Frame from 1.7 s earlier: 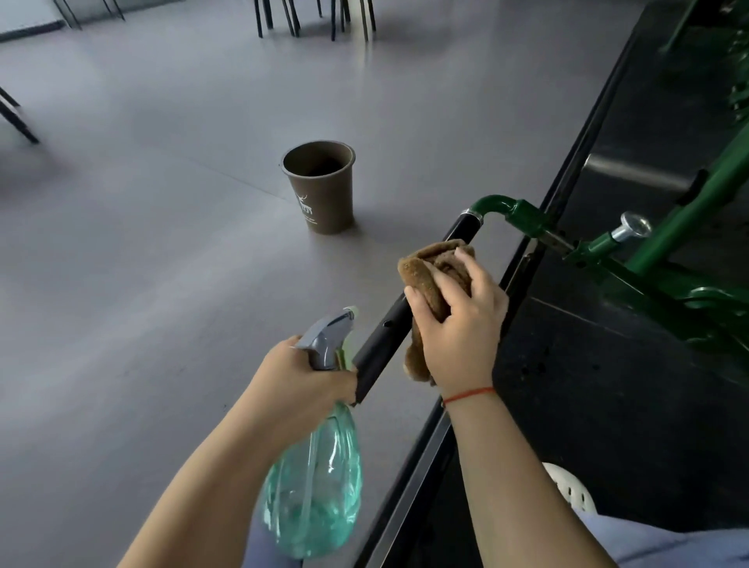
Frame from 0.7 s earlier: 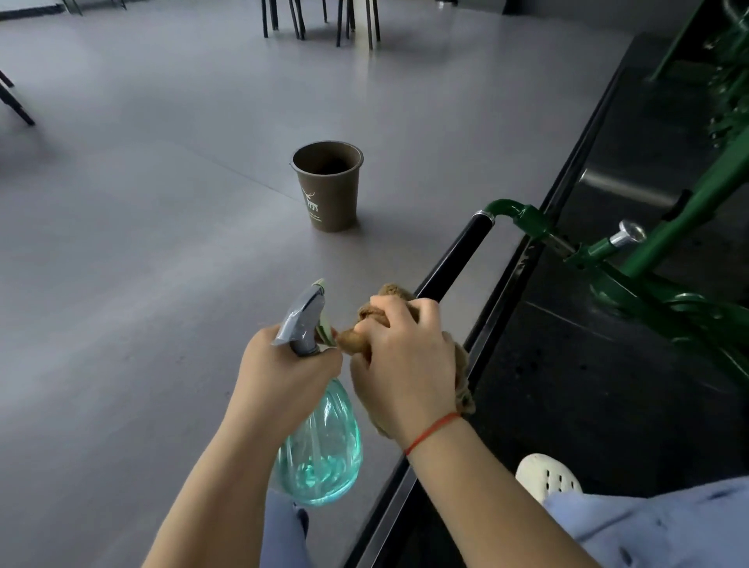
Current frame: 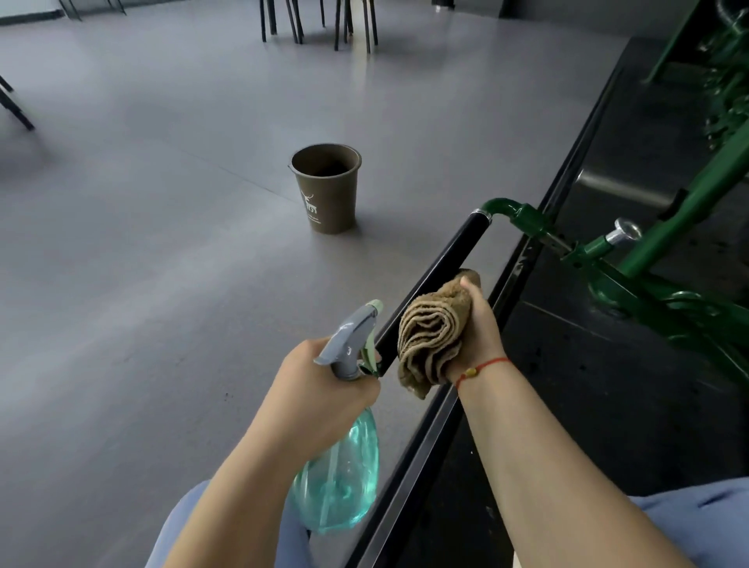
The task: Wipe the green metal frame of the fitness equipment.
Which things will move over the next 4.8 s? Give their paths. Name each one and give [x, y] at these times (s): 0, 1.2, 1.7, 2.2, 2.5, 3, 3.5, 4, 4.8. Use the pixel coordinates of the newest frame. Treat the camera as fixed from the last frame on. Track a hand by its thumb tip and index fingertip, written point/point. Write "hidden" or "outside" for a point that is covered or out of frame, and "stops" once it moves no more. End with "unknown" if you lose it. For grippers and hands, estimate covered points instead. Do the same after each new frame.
teal spray bottle: [341, 433] [374, 395] [382, 406] [366, 417] [331, 442] [327, 445] [331, 441] [318, 439] [316, 454]
brown cleaning cloth: [435, 330] [465, 279] [456, 301] [447, 310] [429, 362] [449, 406] [467, 229] [462, 255] [467, 212]
left hand: [358, 383]/[330, 383] [391, 346]/[368, 336] [395, 346]/[375, 344] [378, 368]/[357, 369] [346, 384]/[315, 380] [342, 388]/[312, 384] [346, 385]/[317, 385] [327, 379]/[314, 374] [319, 393]/[318, 381]
right hand: [467, 280]/[429, 293] [484, 232]/[456, 244] [487, 251]/[456, 266] [480, 242]/[453, 265] [449, 282]/[430, 308] [415, 322]/[417, 356] [428, 211]/[446, 206] [376, 264]/[403, 267] [405, 260]/[427, 249]

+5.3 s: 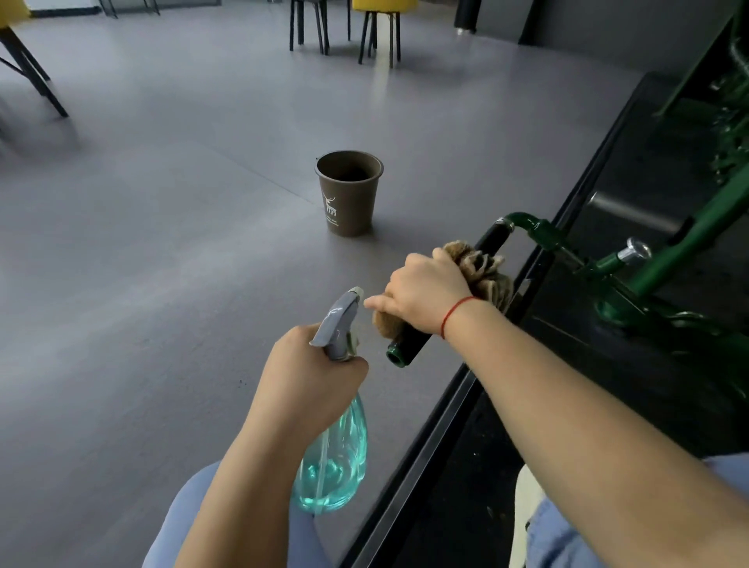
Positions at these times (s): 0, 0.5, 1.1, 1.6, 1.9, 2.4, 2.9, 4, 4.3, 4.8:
teal spray bottle: [335, 416] [327, 401] [389, 365] [408, 321] [447, 218] hidden outside outside outside outside
brown cleaning cloth: [456, 283] [429, 363] [463, 274] [468, 281] [470, 313] outside outside outside outside outside
left hand: [340, 361]/[330, 357] [341, 342]/[319, 340] [398, 323]/[379, 306] [414, 285]/[403, 270] [433, 198]/[432, 160] outside outside outside outside outside
right hand: [366, 294]/[396, 298] [406, 299]/[406, 333] [478, 217]/[470, 235] [444, 284]/[472, 269] [454, 265]/[466, 275] outside outside outside outside outside

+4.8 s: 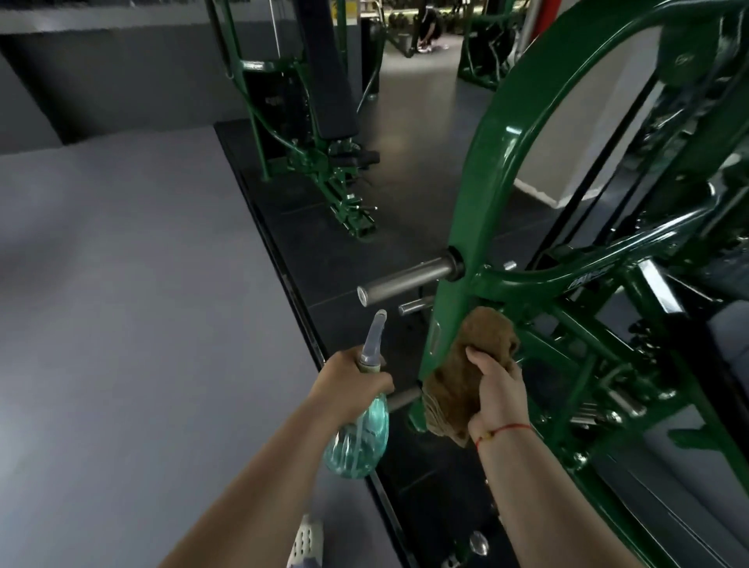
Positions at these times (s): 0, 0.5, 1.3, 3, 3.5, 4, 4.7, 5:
teal spray bottle: [362, 410] [326, 327] [311, 298] [339, 288] [339, 285] [326, 290] [344, 252] [383, 212]
brown cleaning cloth: [466, 372] [406, 303] [423, 265] [425, 296] [409, 286] [394, 276] [383, 335] [461, 259]
left hand: [391, 384]/[388, 367] [349, 321]/[341, 315] [334, 290]/[338, 285] [366, 282]/[366, 279] [362, 280]/[361, 276] [350, 285]/[344, 277] [371, 242]/[371, 239] [425, 194]/[420, 198]
right hand: [466, 347]/[481, 345] [408, 284]/[425, 287] [417, 254]/[425, 237] [438, 281]/[444, 292] unknown

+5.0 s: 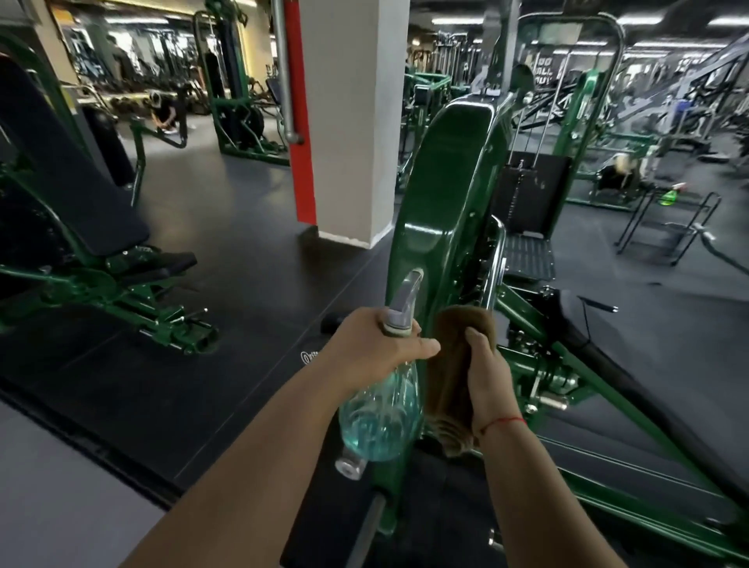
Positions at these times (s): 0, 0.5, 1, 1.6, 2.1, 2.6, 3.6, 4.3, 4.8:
teal spray bottle: [386, 381] [419, 278] [441, 204] [447, 148] [456, 146] [456, 151] [458, 156] [454, 158] [447, 161]
brown cleaning cloth: [456, 377] [511, 212] [493, 124] [495, 107] [486, 90] [488, 108] [488, 105] [503, 137] [486, 148]
left hand: [439, 345]/[417, 344] [456, 252]/[447, 255] [485, 175]/[467, 176] [493, 118]/[464, 119] [497, 117]/[480, 112] [493, 122]/[481, 106] [492, 128]/[482, 102] [491, 130]/[477, 120] [487, 132]/[461, 133]
right hand: [464, 329]/[452, 341] [528, 174]/[519, 183] [483, 96]/[493, 76] [465, 87]/[463, 73] [456, 74]/[463, 74] [458, 96]/[444, 96] [482, 96]/[480, 79] [504, 116]/[504, 137] [494, 133]/[470, 122]

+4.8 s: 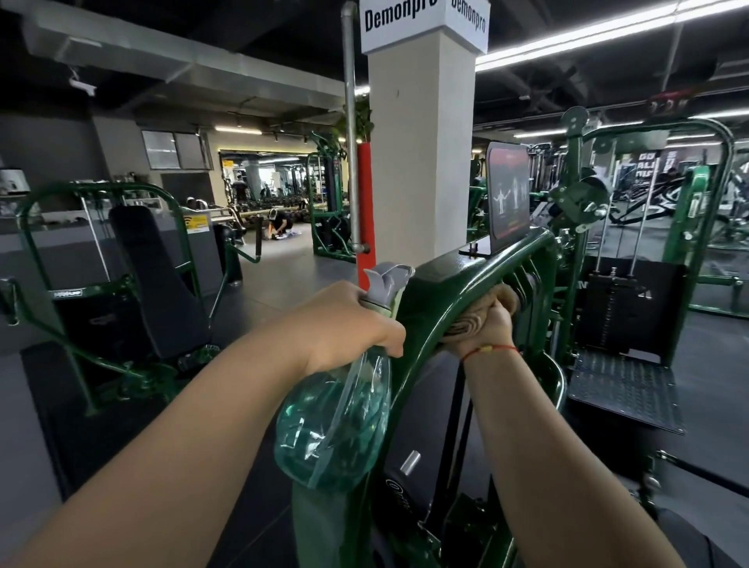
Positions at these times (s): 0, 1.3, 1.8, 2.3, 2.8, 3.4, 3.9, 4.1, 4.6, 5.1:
teal spray bottle: [345, 384] [337, 383] [228, 416] [181, 502] outside outside outside outside outside outside
brown cleaning cloth: [480, 314] [473, 251] [387, 292] [425, 290] [350, 432] [386, 347] [345, 438] [338, 530] outside [328, 553]
left hand: [409, 342]/[382, 335] [390, 348]/[377, 344] [300, 375]/[273, 339] [228, 461]/[234, 454] outside outside outside outside outside outside
right hand: [490, 296]/[457, 282] [438, 245]/[443, 234] [358, 273]/[361, 275] [371, 278]/[392, 257] [314, 458]/[327, 398] [359, 336]/[382, 294] [325, 461]/[319, 404] [324, 551]/[288, 501] outside [295, 547]/[263, 514]

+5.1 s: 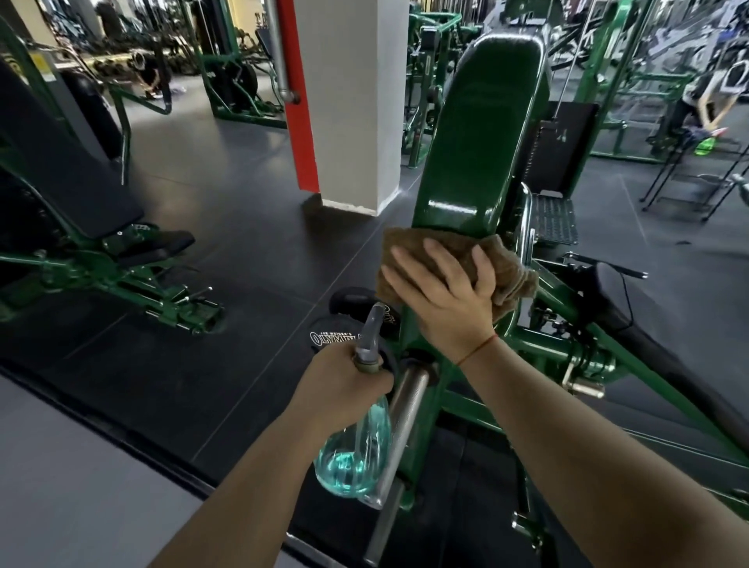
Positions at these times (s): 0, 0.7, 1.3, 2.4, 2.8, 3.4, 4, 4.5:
teal spray bottle: [357, 412] [389, 411] [419, 359] [443, 375] [414, 413] [311, 539] [288, 532] outside
brown cleaning cloth: [454, 272] [456, 343] [475, 333] [475, 333] [475, 333] [433, 396] [391, 449] [398, 385]
left hand: [383, 376]/[362, 386] [416, 378]/[393, 382] [435, 334]/[431, 336] [448, 336]/[431, 338] [431, 369]/[415, 367] [345, 490]/[334, 486] [323, 487]/[301, 494] [337, 530]/[335, 522]
right hand: [418, 280]/[390, 260] [479, 346]/[466, 317] [476, 302]/[467, 295] unknown

